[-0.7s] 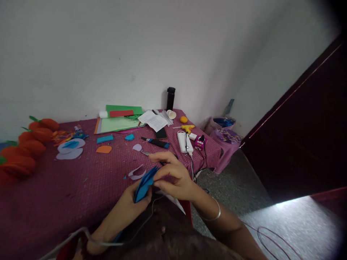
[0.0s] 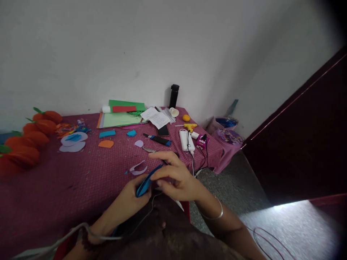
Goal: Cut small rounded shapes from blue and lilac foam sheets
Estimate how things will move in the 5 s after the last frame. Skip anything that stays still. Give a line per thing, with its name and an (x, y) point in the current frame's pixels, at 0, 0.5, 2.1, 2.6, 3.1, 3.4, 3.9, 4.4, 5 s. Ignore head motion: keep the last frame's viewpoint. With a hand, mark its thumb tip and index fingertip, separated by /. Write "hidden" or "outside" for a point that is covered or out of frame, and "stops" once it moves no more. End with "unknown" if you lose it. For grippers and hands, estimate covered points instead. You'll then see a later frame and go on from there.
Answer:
long blue foam strip: (145, 185) (144, 188) (143, 189) (142, 188) (144, 194) (140, 195) (138, 193) (136, 192) (143, 186)
left hand: (152, 190)/(154, 189) (150, 192)/(154, 190) (151, 193)/(155, 179) (140, 207)/(151, 192) (140, 187)/(152, 195) (150, 204)/(151, 193) (148, 194)/(153, 188) (150, 182)/(154, 178) (152, 201)/(155, 198)
right hand: (160, 180)/(153, 181) (161, 182)/(149, 182) (155, 196)/(151, 197) (152, 181)/(153, 183) (149, 179)/(146, 181) (147, 183)/(145, 185) (146, 187)/(146, 192) (145, 187)/(145, 186) (150, 179)/(152, 177)

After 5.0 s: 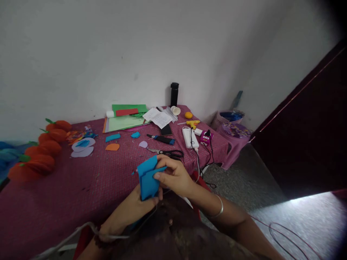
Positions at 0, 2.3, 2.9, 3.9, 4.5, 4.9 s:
long blue foam strip: (149, 185) (106, 169) (87, 179) (86, 182) (85, 182) (87, 180)
left hand: (159, 199)/(161, 196) (92, 180)/(95, 173) (114, 169)/(115, 159) (114, 170)/(115, 158) (115, 169)/(115, 159) (109, 166)/(111, 169)
right hand: (154, 178)/(156, 176) (133, 160)/(127, 155) (131, 158)/(139, 144) (129, 164)/(135, 145) (138, 160)/(138, 145) (137, 189)/(133, 192)

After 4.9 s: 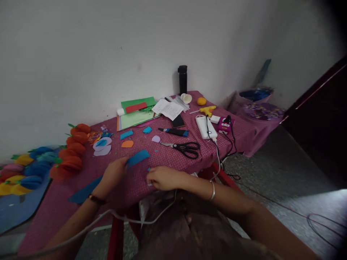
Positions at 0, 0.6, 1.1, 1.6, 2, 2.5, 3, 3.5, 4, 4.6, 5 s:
long blue foam strip: (108, 177) (130, 168) (137, 177) (170, 192) (163, 200) (164, 200) (166, 198) (168, 195) (171, 197) (165, 186) (164, 183)
left hand: (126, 163)/(128, 165) (115, 171)/(122, 166) (137, 182)/(139, 183) (173, 181)/(173, 174) (164, 182)/(166, 177) (164, 182)/(167, 178) (162, 180)/(165, 179) (163, 181)/(165, 174) (166, 182)/(167, 173) (154, 179)/(157, 176) (151, 172)/(158, 169)
right hand: (154, 184)/(151, 188) (147, 173)/(144, 152) (161, 219)/(150, 151) (173, 178)/(176, 138) (171, 169)/(158, 161) (172, 167)/(164, 165) (169, 169)/(171, 165) (168, 163)/(176, 167) (169, 168)/(177, 172) (169, 168)/(176, 178) (164, 166)/(170, 175)

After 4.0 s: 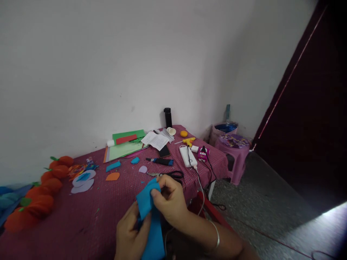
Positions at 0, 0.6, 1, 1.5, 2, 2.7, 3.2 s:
long blue foam strip: (152, 224) (147, 208) (146, 207) (147, 206) (146, 209) (136, 207) (132, 220)
left hand: (149, 211)/(151, 202) (138, 201)/(141, 200) (136, 197)/(142, 194) (135, 195)/(140, 202) (131, 196)/(136, 211) (132, 184)/(133, 181) (143, 199)/(152, 195)
right hand: (151, 191)/(158, 195) (151, 191)/(156, 199) (147, 189)/(151, 197) (147, 187)/(151, 194) (146, 186)/(153, 194) (129, 184)/(137, 184) (130, 174)/(138, 173)

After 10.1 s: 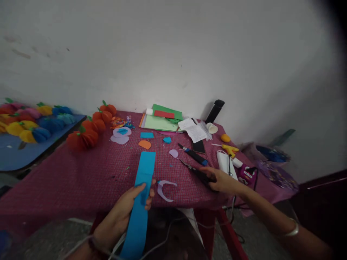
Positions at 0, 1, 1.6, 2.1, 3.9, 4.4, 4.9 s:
long blue foam strip: (141, 202) (139, 179) (141, 178) (141, 180) (153, 188) (147, 182) (143, 181)
black-handled scissors: (198, 173) (166, 164) (169, 165) (171, 169) (184, 181) stops
left hand: (151, 183)/(155, 182) (147, 170)/(151, 175) (148, 170)/(151, 181) (149, 170)/(155, 175) (156, 187)/(158, 200) unknown
right hand: (208, 184)/(197, 171) (171, 167)/(161, 167) (173, 168)/(164, 168) (174, 170)/(166, 172) (160, 165)/(163, 165) (157, 159)/(157, 160) (155, 159)/(156, 158)

